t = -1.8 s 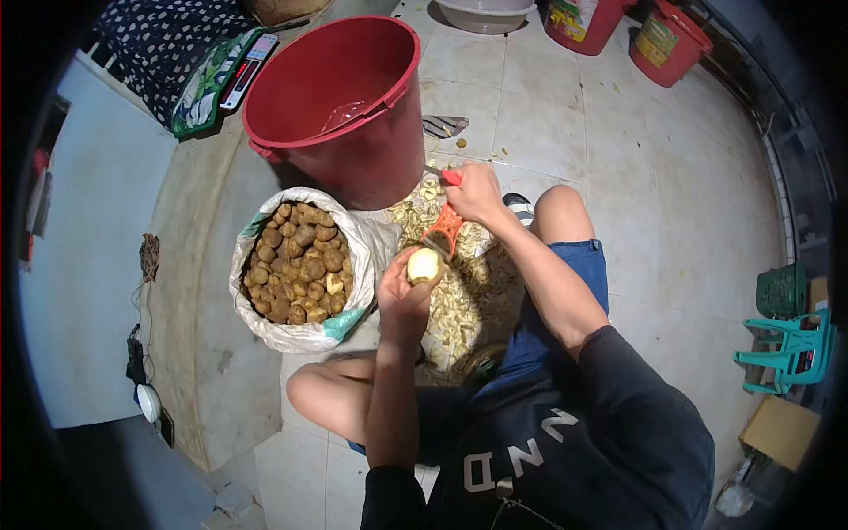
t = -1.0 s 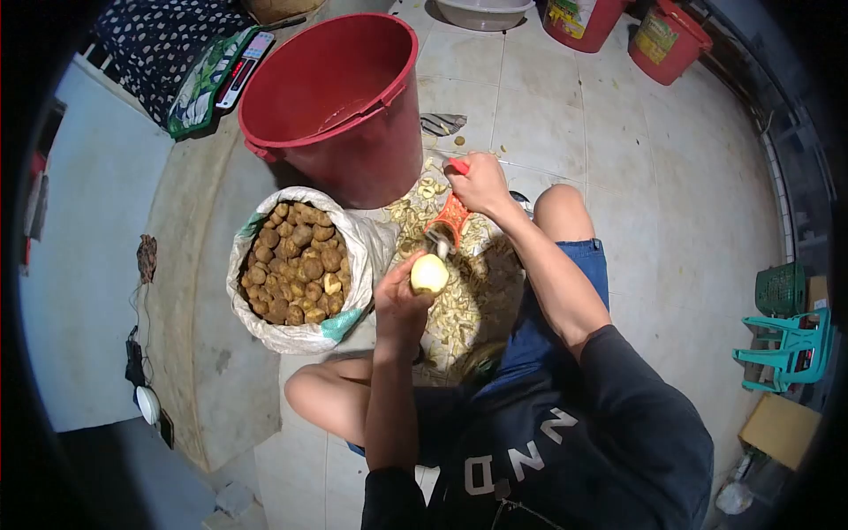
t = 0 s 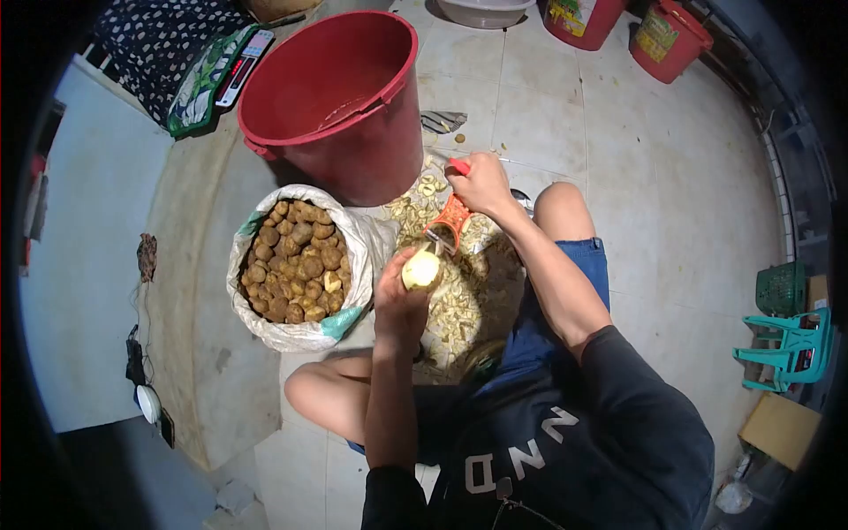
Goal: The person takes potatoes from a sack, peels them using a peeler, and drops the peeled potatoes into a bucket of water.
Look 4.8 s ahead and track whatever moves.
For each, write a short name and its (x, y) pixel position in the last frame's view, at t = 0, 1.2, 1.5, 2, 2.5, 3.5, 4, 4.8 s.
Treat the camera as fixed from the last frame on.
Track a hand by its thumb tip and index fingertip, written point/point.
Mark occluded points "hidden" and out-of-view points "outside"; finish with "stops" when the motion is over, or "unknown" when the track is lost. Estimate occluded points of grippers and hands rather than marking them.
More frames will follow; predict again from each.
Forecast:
orange peeler: (449, 220) (450, 239) (453, 223) (445, 246) (443, 248) (448, 222) (447, 225) (451, 217)
red-handled knife: (453, 164) (449, 183) (464, 163) (446, 188) (442, 191) (455, 166) (454, 168) (471, 161)
pale peeled potato: (421, 270) (427, 271) (421, 271) (425, 269) (429, 272) (424, 271) (425, 271) (404, 253)
left hand: (429, 293)/(415, 251) (436, 290)/(421, 250) (424, 283)/(413, 254) (435, 282)/(416, 246) (437, 289)/(423, 252) (434, 287)/(416, 255) (422, 284)/(410, 250) (401, 265)/(393, 242)
right hand: (449, 179)/(449, 178) (446, 184)/(452, 187) (456, 167)/(466, 172) (443, 188)/(442, 186) (439, 194)/(440, 194) (453, 180)/(459, 182) (447, 182)/(453, 186) (458, 169)/(468, 180)

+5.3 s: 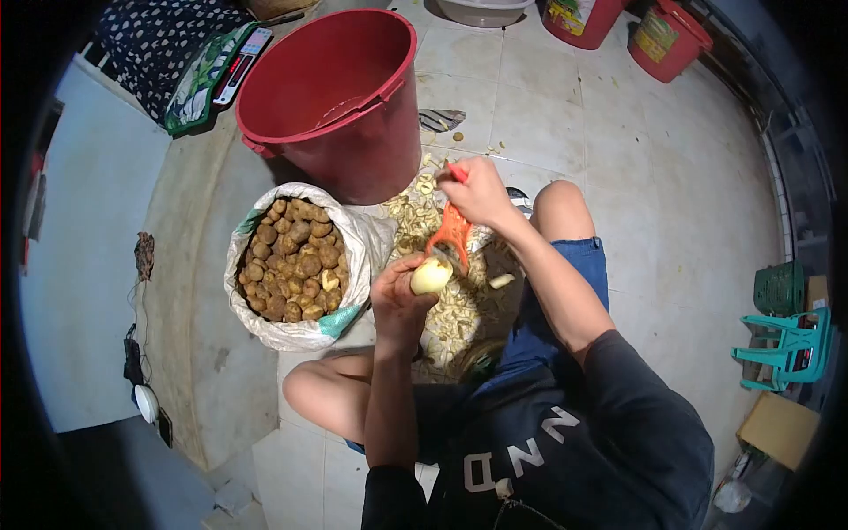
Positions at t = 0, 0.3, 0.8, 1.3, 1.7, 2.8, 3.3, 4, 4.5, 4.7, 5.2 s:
orange peeler: (452, 231) (454, 228) (452, 234) (455, 222) (444, 235) (447, 218) (449, 204) (416, 227) (424, 230) (438, 208) (436, 212)
red-handled knife: (454, 171) (451, 169) (455, 169) (461, 165) (449, 175) (460, 183) (454, 172) (429, 194) (443, 192) (459, 172) (453, 177)
pale peeled potato: (431, 276) (438, 281) (425, 271) (409, 268) (418, 272) hidden hidden (377, 279) (380, 293) stops
left hand: (435, 297)/(419, 260) (438, 303)/(427, 267) (425, 291)/(416, 257) (412, 280)/(397, 246) (419, 287)/(401, 257) (313, 236)/(303, 233) (328, 226)/(313, 228) (402, 280)/(389, 246) (405, 300)/(394, 262) (408, 294)/(398, 256) (399, 293)/(396, 258)
right hand: (443, 178)/(453, 187) (445, 181)/(463, 187) (441, 182)/(450, 192) (444, 170)/(461, 190) (433, 174)/(444, 190) (457, 201)/(466, 191) (457, 194)/(464, 176) (411, 238)/(417, 216) (421, 238)/(425, 204) (429, 215)/(437, 190) (433, 219)/(444, 192)

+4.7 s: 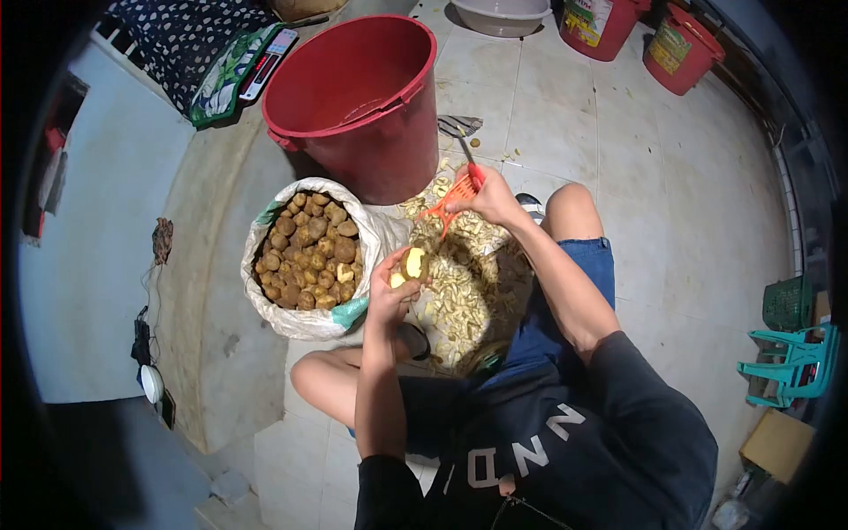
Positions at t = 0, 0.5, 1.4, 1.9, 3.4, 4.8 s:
orange peeler: (452, 203) (450, 208) (426, 276) (436, 267) (435, 219) (449, 205)
red-handled knife: (473, 170) (467, 175) (414, 251) (421, 238) (454, 179) (471, 167)
pale peeled potato: (398, 280) (395, 277) (377, 271) (381, 274) (402, 286) (396, 283)
large brown potato: (415, 264) (411, 262) (387, 251) (393, 254) (403, 257) (406, 259)
left hand: (420, 282)/(412, 247) (412, 280)/(410, 248) (397, 266)/(385, 241) (397, 269)/(386, 244) (394, 270)/(393, 240) (407, 281)/(397, 244)
right hand: (444, 208)/(452, 187) (447, 214)/(459, 189) (437, 258)/(425, 248) (439, 244)/(429, 236) (432, 231)/(436, 205) (444, 211)/(452, 191)

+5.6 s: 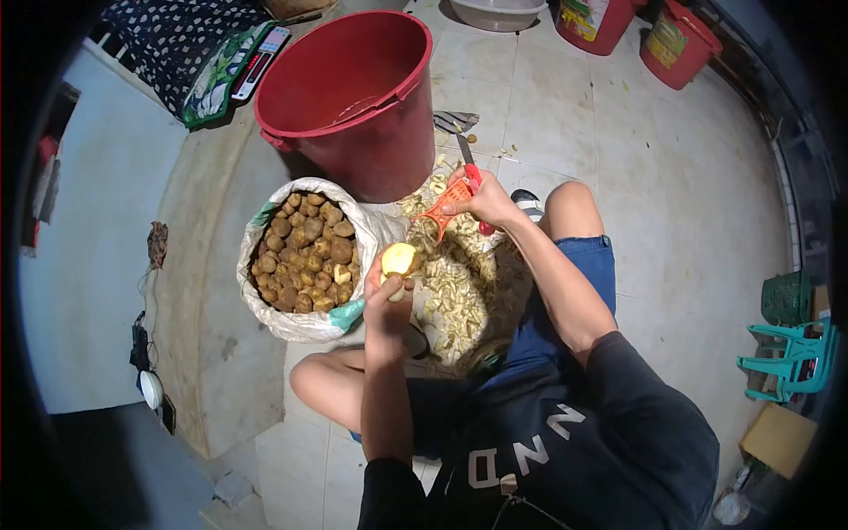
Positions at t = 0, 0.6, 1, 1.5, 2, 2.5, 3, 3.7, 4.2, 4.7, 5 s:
orange peeler: (447, 207) (443, 206) (431, 217) (410, 244) (426, 220) (426, 217) (426, 226) (432, 218) (428, 228) (419, 246) (430, 221)
red-handled knife: (470, 168) (470, 165) (458, 180) (438, 202) (458, 181) (453, 182) (446, 182) (461, 176) (450, 188) (436, 204) (454, 182)
pale peeled potato: (394, 289) (394, 288) (379, 283) (407, 288) (397, 289) (402, 289) (405, 288) (393, 285) (392, 286) (408, 294) (410, 297)
large brown potato: (400, 260) (394, 256) (380, 255) (389, 263) (382, 271) (391, 271) (396, 271) (373, 268) (372, 275) (403, 276) (400, 274)
left hand: (399, 276)/(395, 245) (387, 273)/(390, 244) (359, 264)/(376, 236) (377, 256)/(400, 246) (364, 259)/(380, 250) (366, 259)/(383, 253) (373, 261)/(392, 257) (358, 252)/(376, 248) (359, 263)/(373, 261) (389, 258)/(401, 260) (394, 264)/(404, 267)
right hand: (437, 218)/(442, 194) (432, 214)/(440, 189) (428, 216)/(436, 197) (416, 239)/(420, 220) (425, 216)/(429, 198) (420, 218)/(428, 195) (423, 229)/(426, 205) (435, 211)/(443, 190) (427, 227)/(434, 205) (421, 234)/(422, 208) (429, 225)/(432, 200)

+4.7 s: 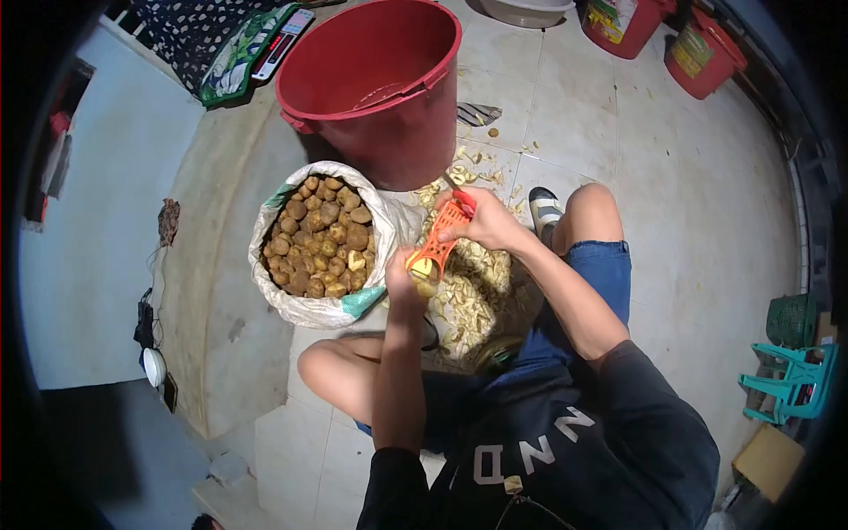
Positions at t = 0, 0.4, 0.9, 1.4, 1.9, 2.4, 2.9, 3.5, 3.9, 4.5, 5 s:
orange peeler: (440, 238) (453, 214) (522, 173) (522, 179) (506, 188) (503, 195) (457, 219) (453, 233) (460, 218) (467, 210) (469, 210)
red-handled knife: (460, 196) (480, 175) (559, 142) (550, 146) (525, 157) (521, 160) (479, 179) (469, 192) (479, 180) (493, 166) (490, 170)
pale peeled potato: (425, 286) (427, 289) (430, 252) hidden hidden hidden hidden hidden hidden hidden hidden
large brown potato: (421, 268) (418, 265) (434, 227) (364, 75) hidden hidden hidden hidden hidden hidden hidden
left hand: (408, 248)/(420, 251) (412, 254)/(422, 258) (423, 211)/(436, 218) (349, 186)/(346, 192) (382, 233)/(376, 226) (365, 238)/(348, 224) (433, 260)/(426, 230) (435, 273)/(429, 239) (438, 276)/(437, 241) stops
right hand: (443, 226)/(446, 199) (452, 217)/(456, 192) (524, 171)/(535, 149) (525, 175)/(533, 154) (508, 183)/(515, 162) (507, 184)/(513, 163) (455, 220)/(460, 195) (451, 233)/(457, 204) (457, 224)/(460, 197) (467, 210)/(472, 186) (462, 219)/(468, 194)

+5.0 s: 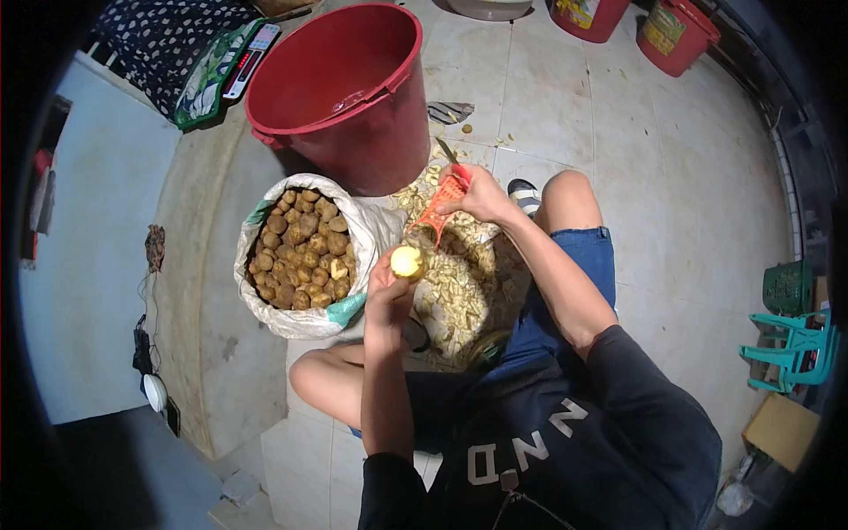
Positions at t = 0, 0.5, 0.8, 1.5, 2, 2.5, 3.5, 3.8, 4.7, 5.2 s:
orange peeler: (439, 209) (434, 217) (439, 208) (432, 227) (424, 219) (520, 91) (474, 68) (460, 98) (488, 138) (487, 184)
red-handled knife: (456, 167) (450, 175) (459, 165) (449, 179) (445, 174) (567, 80) (512, 55) (497, 75) (524, 110) (519, 150)
small round potato: (408, 262) (409, 261) (409, 263) (406, 257) hidden hidden hidden hidden (496, 105) (496, 105)
brown potato with a yellow cut patch: (338, 269) (338, 269) (338, 269) (338, 269) (338, 269) (338, 269) (338, 269) (338, 269) (355, 232) (449, 202)
left hand: (410, 283)/(408, 247) (408, 278)/(407, 247) (414, 278)/(410, 247) (409, 267)/(397, 236) (383, 245)/(387, 227) (419, 249)/(415, 244) (401, 279)/(371, 259) (338, 272)/(327, 268) (343, 230)/(344, 222) (451, 205)/(455, 182)
right hand: (432, 219)/(436, 193) (431, 228)/(434, 200) (433, 216)/(437, 189) (429, 232)/(432, 201) (425, 219)/(429, 195) (532, 82)/(540, 81) (479, 61)/(487, 64) (462, 85)/(474, 81) (494, 127)/(506, 118) (487, 184)/(494, 166)

